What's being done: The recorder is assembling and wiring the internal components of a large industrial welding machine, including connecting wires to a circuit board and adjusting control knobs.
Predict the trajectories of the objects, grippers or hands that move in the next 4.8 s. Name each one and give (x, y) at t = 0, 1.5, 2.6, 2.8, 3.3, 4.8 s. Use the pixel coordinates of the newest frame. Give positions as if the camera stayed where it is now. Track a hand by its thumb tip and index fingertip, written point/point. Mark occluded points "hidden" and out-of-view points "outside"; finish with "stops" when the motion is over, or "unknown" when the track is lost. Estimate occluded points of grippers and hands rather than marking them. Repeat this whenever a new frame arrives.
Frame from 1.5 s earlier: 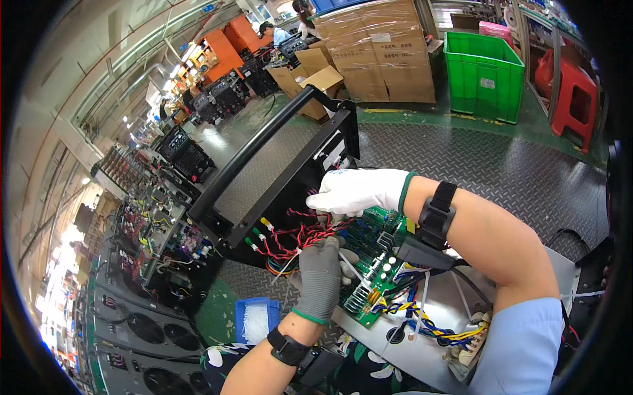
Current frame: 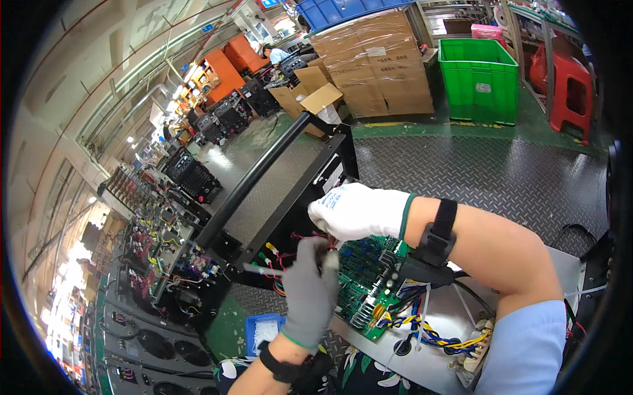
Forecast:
white zip tie: (263, 270) (251, 251) hidden hidden hidden (314, 215)
left hand: (330, 254)/(323, 246) (320, 235)/(317, 229) (201, 329)/(201, 327) (236, 353)/(236, 353) (264, 353)/(264, 354) (356, 277)/(363, 270)

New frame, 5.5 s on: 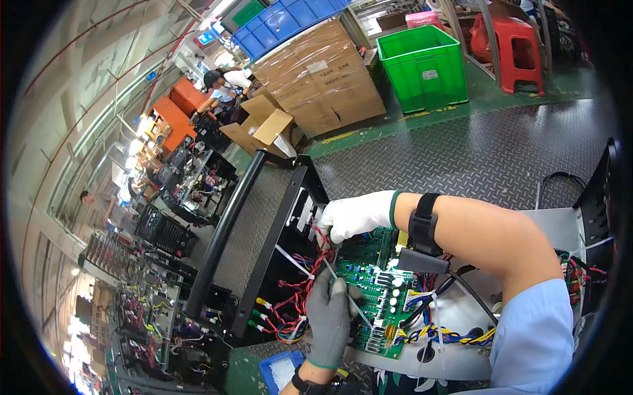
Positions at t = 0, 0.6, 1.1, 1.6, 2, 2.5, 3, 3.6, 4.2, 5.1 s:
white zip tie: (348, 293) (346, 295) (347, 287) (359, 276) (355, 274) (332, 260) (329, 247) (330, 249) (267, 222) hidden
left hand: (342, 280)/(342, 268) (340, 278)/(341, 268) (337, 268)/(343, 266) (336, 256)/(338, 254) (337, 257)/(339, 256) (342, 274)/(336, 267) (333, 257)/(334, 254) (334, 260)/(338, 261) (315, 250)/(313, 246) (313, 249)/(302, 254)
right hand: (335, 243)/(324, 241) (328, 239)/(323, 239) (332, 244)/(324, 239) (320, 233)/(318, 227) (321, 244)/(328, 246) (313, 230)/(310, 221) (338, 244)/(326, 242) (334, 251)/(325, 247) (309, 246)/(305, 242) (287, 234)/(289, 240)

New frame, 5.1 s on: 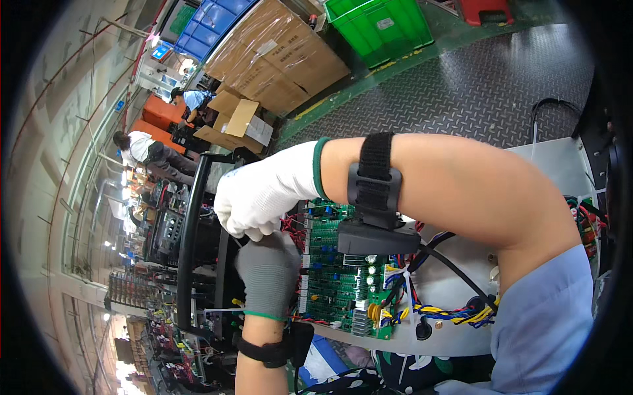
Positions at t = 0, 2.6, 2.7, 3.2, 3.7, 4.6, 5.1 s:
open black welding machine: (410, 275) (294, 265) (272, 272) (275, 271) (253, 287) (293, 271) (221, 304)
left hand: (283, 237)/(275, 245) (214, 294)/(198, 280) (243, 318)/(229, 306) (266, 319)/(240, 310) (259, 299)/(240, 289) (284, 288)/(263, 270) (281, 301)/(257, 295)
right hand: (239, 234)/(245, 238) (323, 342)/(336, 338) (314, 339)/(320, 338) (381, 262)/(372, 234) (276, 372)/(299, 349) unknown

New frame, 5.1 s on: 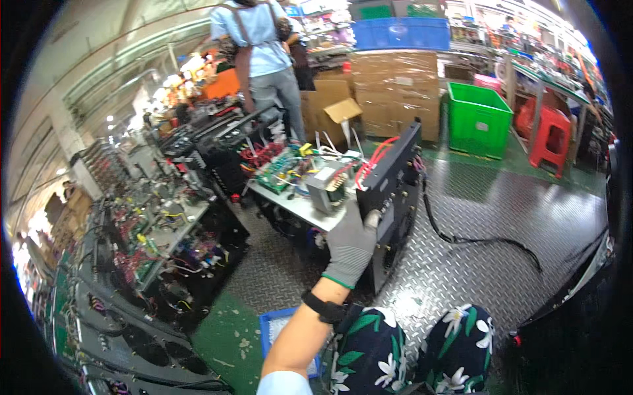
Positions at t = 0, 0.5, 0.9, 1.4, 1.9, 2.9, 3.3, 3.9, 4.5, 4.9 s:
open black welding machine: (326, 188) (318, 176) (345, 178) (381, 167) stops
open black welding machine: (586, 299) (551, 292) (584, 272) (589, 270) (546, 262) (528, 268) (525, 259) (514, 248) stops
left hand: (378, 211)/(354, 202) (342, 205)/(316, 197) (308, 191)/(287, 180) (431, 263)/(436, 230) (452, 252)/(459, 220) (423, 277)/(426, 268) (397, 265)/(395, 258) (410, 281)/(409, 260) (418, 283)/(413, 271) (416, 282)/(416, 271)

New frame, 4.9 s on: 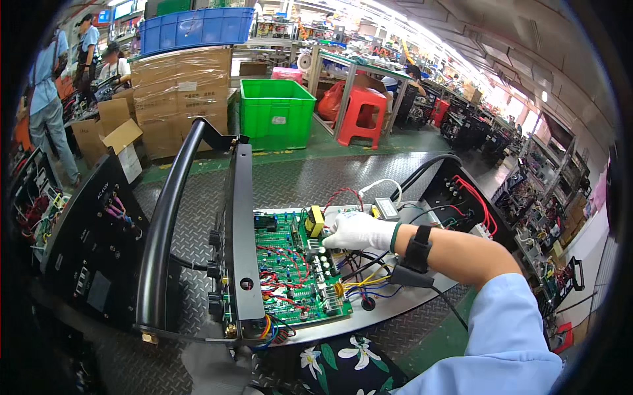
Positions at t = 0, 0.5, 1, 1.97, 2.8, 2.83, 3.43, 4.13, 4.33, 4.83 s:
left hand: (237, 345)/(228, 334) (223, 341)/(218, 325) (215, 338)/(200, 311) (299, 365)/(293, 351) (297, 363)/(288, 350) (297, 362)/(288, 350) (304, 362)/(299, 351) (349, 265)/(336, 270) (351, 257)/(342, 252) (341, 337)/(338, 325)
right hand: (325, 245)/(339, 242) (333, 224)/(331, 220) (373, 322)/(375, 320) (350, 306)/(350, 298) (361, 321)/(365, 310) (360, 323)/(361, 313) (355, 308)/(354, 299) (346, 308)/(345, 294) (347, 313)/(345, 300) (376, 346)/(364, 339)

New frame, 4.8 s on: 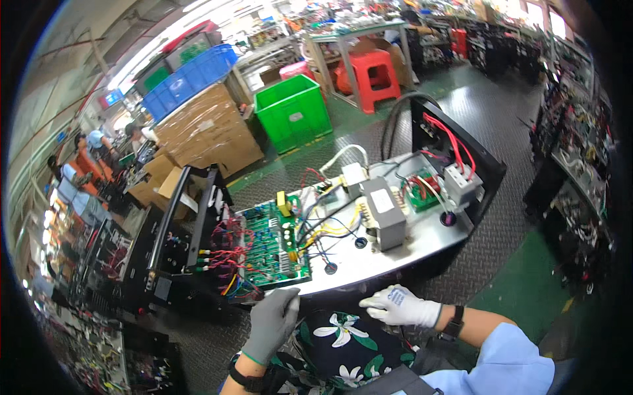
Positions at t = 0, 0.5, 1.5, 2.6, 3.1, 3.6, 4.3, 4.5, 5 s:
left hand: (296, 298)/(297, 288) (314, 315)/(315, 303) (311, 313)/(313, 303) (308, 318)/(308, 310) (320, 291)/(319, 283) (326, 268)/(322, 265) (331, 273)/(326, 269) (325, 280)/(325, 266) (323, 293)/(325, 278)
right hand: (370, 313)/(363, 305) (300, 206)/(311, 202) (312, 251)/(308, 247) (347, 283)/(350, 272) (355, 294)/(359, 289) (339, 292)/(335, 285) (346, 291)/(339, 285) (347, 291)/(343, 284) (370, 312)/(365, 304)

